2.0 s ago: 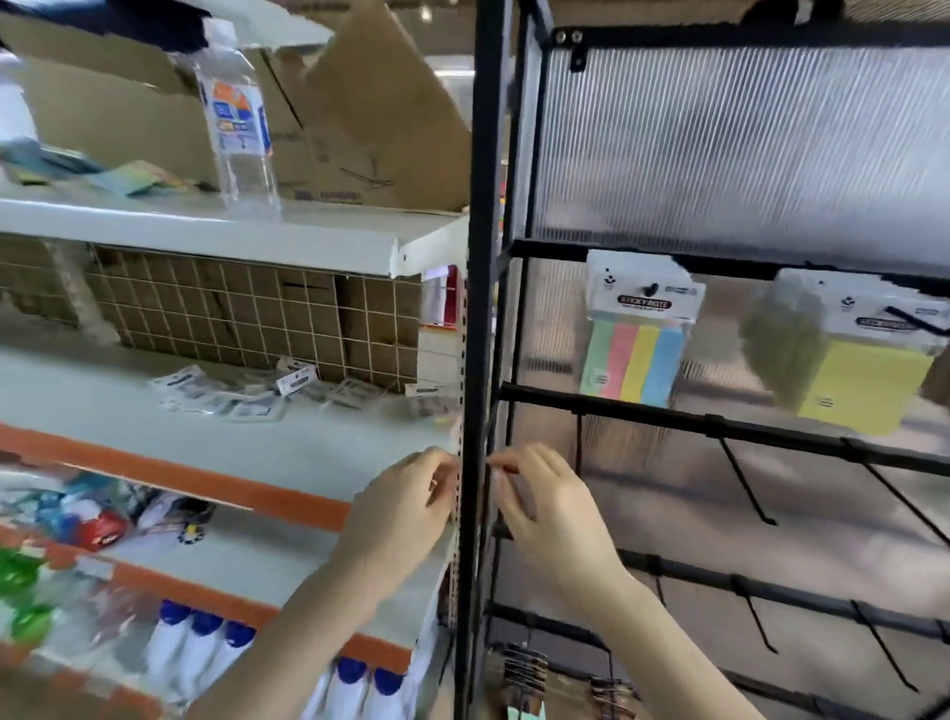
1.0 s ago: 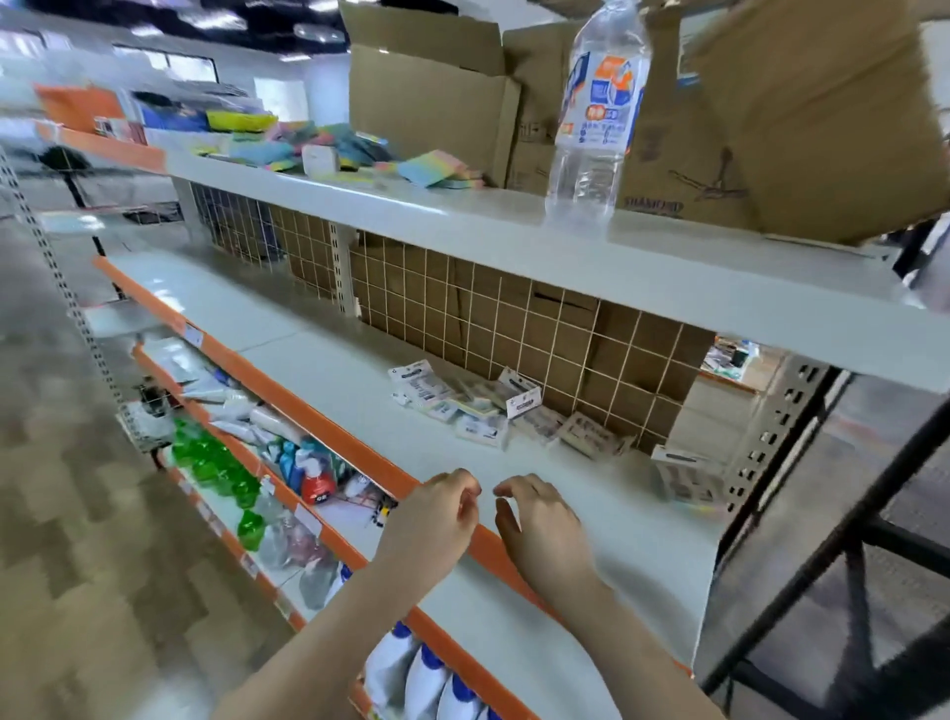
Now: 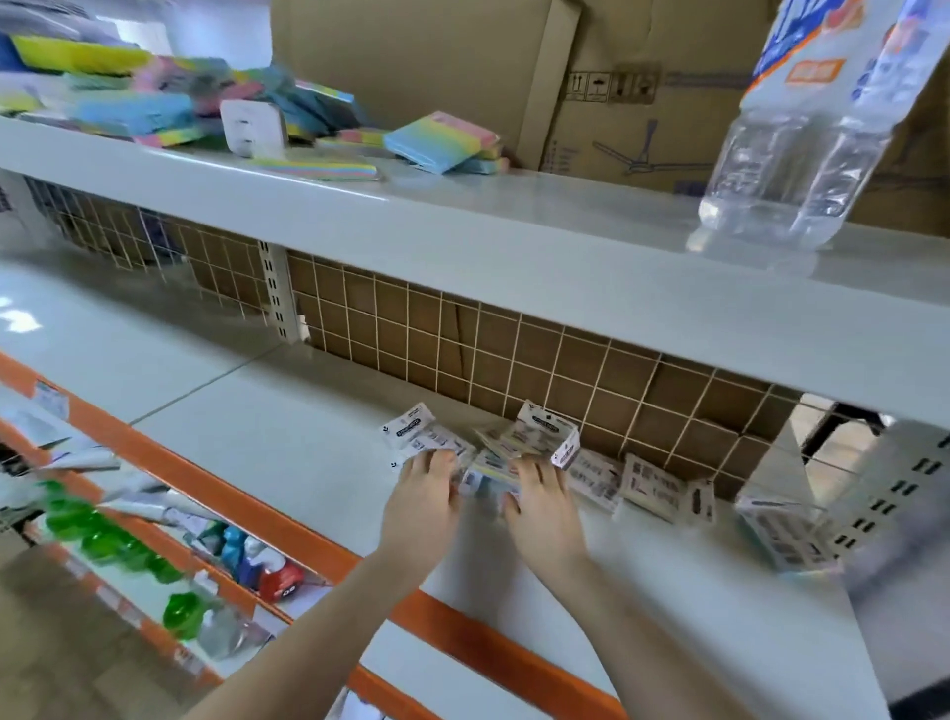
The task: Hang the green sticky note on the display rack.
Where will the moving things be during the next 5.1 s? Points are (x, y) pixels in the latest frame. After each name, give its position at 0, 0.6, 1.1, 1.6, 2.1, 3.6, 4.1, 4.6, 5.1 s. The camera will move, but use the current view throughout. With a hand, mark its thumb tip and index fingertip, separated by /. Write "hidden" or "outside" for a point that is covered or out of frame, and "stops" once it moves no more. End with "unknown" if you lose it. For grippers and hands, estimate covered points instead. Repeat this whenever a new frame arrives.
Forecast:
green sticky note pack: (427, 438) (431, 452) (435, 454) (487, 494) (516, 505) hidden hidden hidden hidden
blue sticky note pack: (491, 481) (517, 498) (526, 496) (580, 551) (629, 561) hidden hidden hidden hidden
left hand: (449, 484)/(449, 452) (421, 537)/(427, 487) (415, 516)/(417, 489) (452, 494)/(456, 482) (499, 528)/(493, 508) unknown
right hand: (509, 507)/(513, 474) (489, 554)/(515, 512) (509, 526)/(524, 518) (587, 579)/(619, 538) (641, 580)/(641, 576) unknown

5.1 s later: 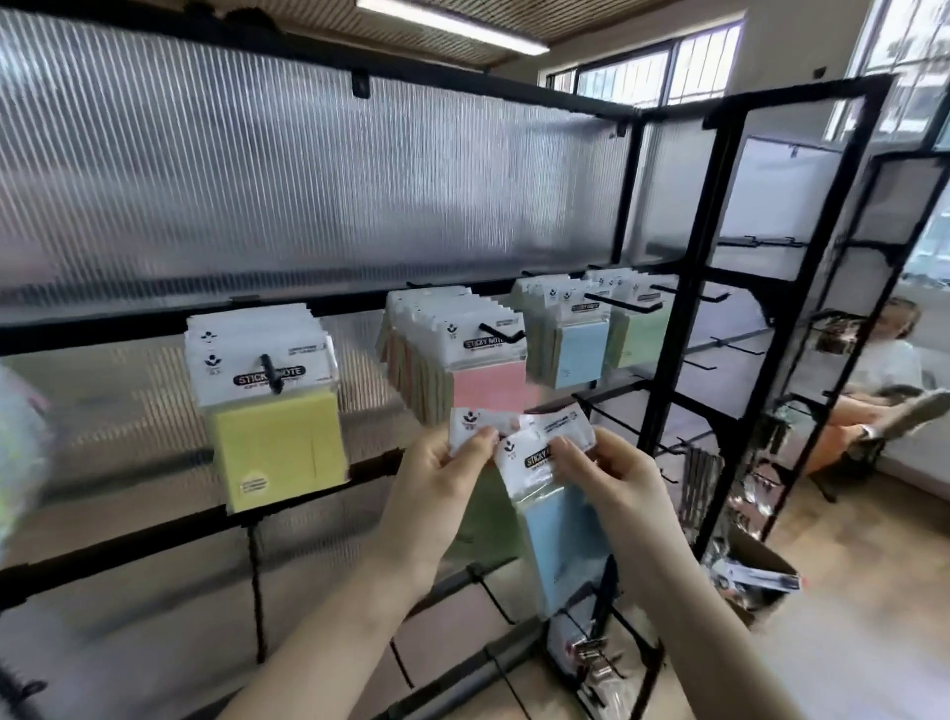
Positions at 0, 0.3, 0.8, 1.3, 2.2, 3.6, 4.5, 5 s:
green sticky note pack: (485, 502) (590, 468) (647, 428) (633, 383) (616, 381) (708, 327) (650, 328) (650, 328)
blue sticky note pack: (558, 512) (645, 473) (673, 376) (644, 341) (576, 347) stops
left hand: (501, 418)/(522, 439) (598, 383)/(583, 402) (638, 366)/(627, 398) (641, 319)/(607, 359) (592, 325)/(571, 374) (687, 304)/(655, 291) (645, 351)/(626, 324) (566, 467)/(561, 456)
right hand: (550, 442)/(542, 458) (643, 413)/(624, 414) (688, 322)/(680, 350) (649, 313)/(661, 334) (612, 329)/(618, 308) (692, 306)/(698, 281) (629, 374)/(620, 374) (572, 449)/(567, 457)

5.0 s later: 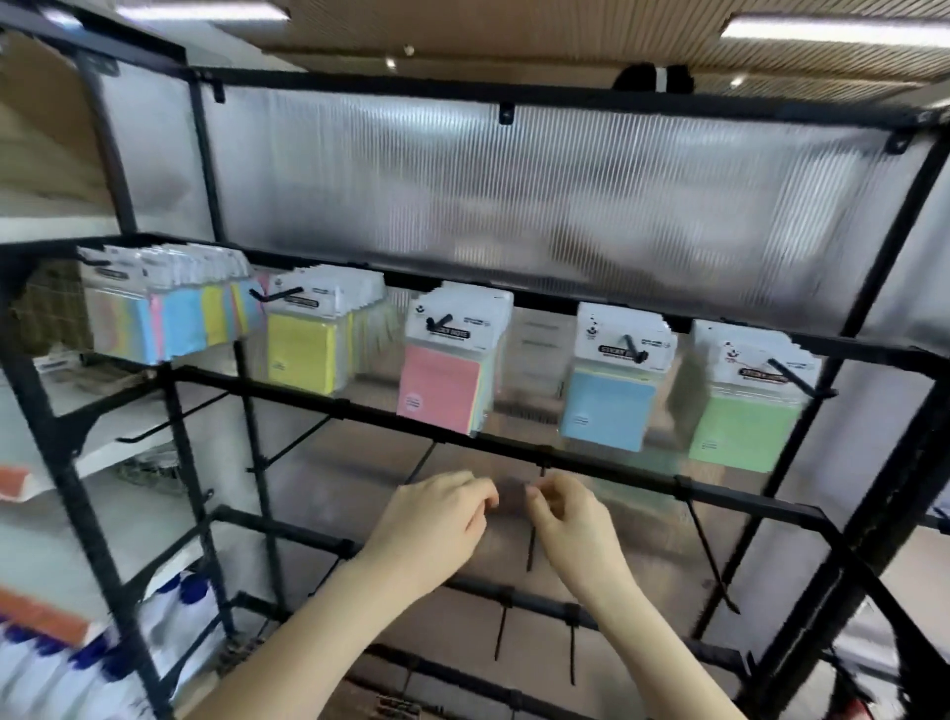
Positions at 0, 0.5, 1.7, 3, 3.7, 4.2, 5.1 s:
left hand: (484, 486)/(502, 481) (97, 520)/(119, 512) outside outside outside outside outside
right hand: (529, 487)/(525, 494) (172, 477)/(181, 484) outside outside/(1, 375) outside (3, 387)/(1, 386) (20, 381)/(15, 397)

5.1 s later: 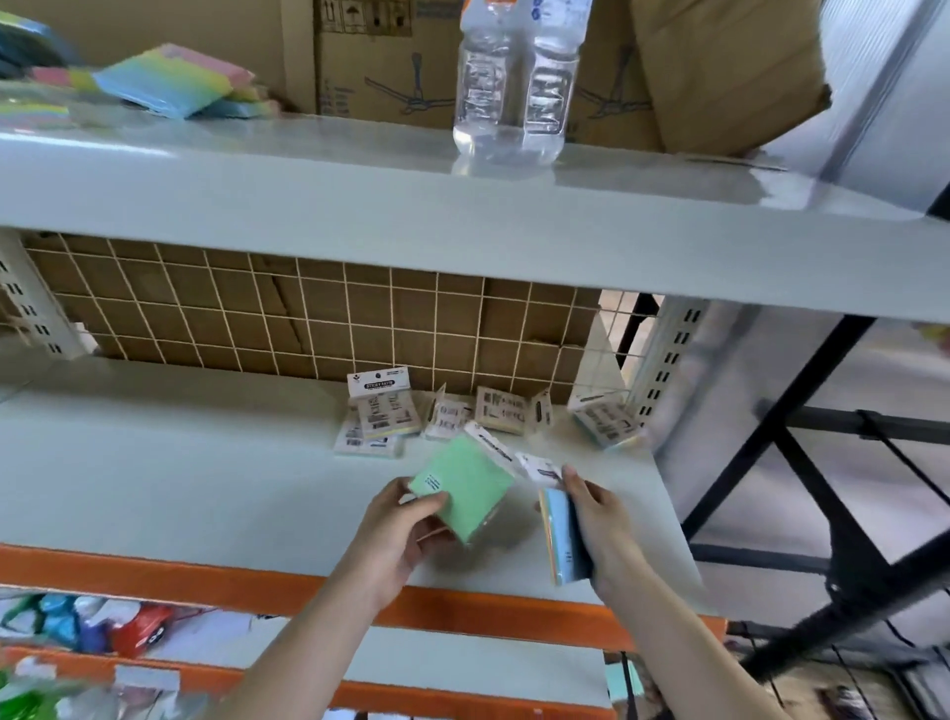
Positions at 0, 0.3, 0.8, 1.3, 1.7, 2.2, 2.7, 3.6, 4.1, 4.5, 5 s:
green sticky note pack: (466, 481) (554, 493) (716, 496) outside outside outside outside outside outside outside outside
blue sticky note pack: (558, 523) (599, 544) (744, 596) outside outside outside outside outside outside outside outside
left hand: (446, 502)/(441, 488) (546, 543)/(529, 509) (677, 518)/(708, 516) outside outside outside outside outside outside outside outside
right hand: (560, 464)/(545, 486) (596, 471)/(580, 475) (746, 502)/(739, 516) outside outside outside outside outside outside outside outside

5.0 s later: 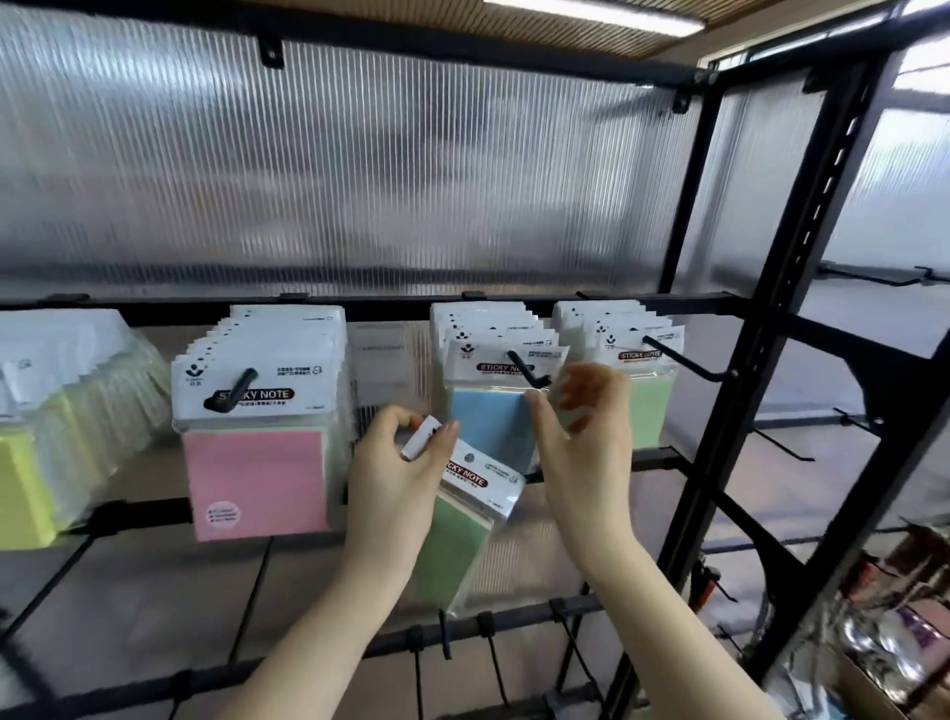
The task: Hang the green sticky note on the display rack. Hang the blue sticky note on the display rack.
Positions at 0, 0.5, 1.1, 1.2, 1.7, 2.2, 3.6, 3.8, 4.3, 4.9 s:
green sticky note pack: (453, 517) (585, 585) (916, 480) (889, 467) (865, 464) (774, 424) (683, 464) hidden hidden hidden
left hand: (454, 418)/(436, 438) (515, 474)/(506, 505) (742, 362)/(722, 386) (719, 355)/(708, 384) (707, 362)/(690, 402) (650, 380)/(625, 356) outside outside unknown
right hand: (529, 391)/(561, 370) (621, 462)/(580, 472) (776, 363)/(785, 391) (761, 351)/(761, 377) (736, 354)/(749, 377) (704, 361)/(734, 339) (206, 639)/(190, 660) outside unknown

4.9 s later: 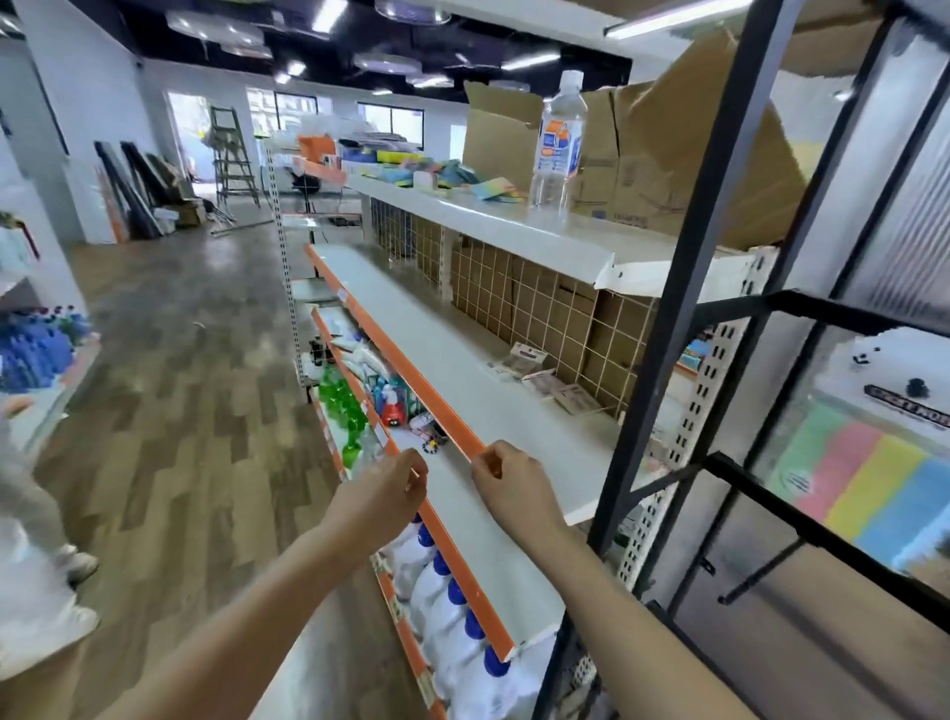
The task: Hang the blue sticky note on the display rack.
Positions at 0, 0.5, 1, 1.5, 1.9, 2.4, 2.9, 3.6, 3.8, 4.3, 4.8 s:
blue sticky note pack: (522, 359) (522, 359) (522, 359) (522, 359) (521, 359) (519, 366) (494, 374) (482, 394) stops
blue sticky note pack: (505, 373) (505, 373) (505, 373) (505, 373) (505, 373) (505, 373) (486, 371) (478, 369) (466, 360) (459, 388) (456, 391)
left hand: (415, 471)/(425, 466) (402, 425)/(408, 427) (371, 365)/(378, 370) (413, 347)/(421, 351) (466, 352)/(475, 354) (475, 364)/(492, 364) (439, 376)/(456, 373) (451, 364)/(460, 353) (452, 331)/(451, 336) (464, 349)/(469, 345) (460, 361)/(458, 357)
right hand: (475, 455)/(476, 467) (442, 418)/(445, 430) (412, 377)/(416, 388) (460, 356)/(462, 358) (494, 363)/(513, 353) (488, 374)/(509, 363) (452, 391)/(468, 374) (474, 382)/(494, 381) (474, 375)/(494, 373) stops

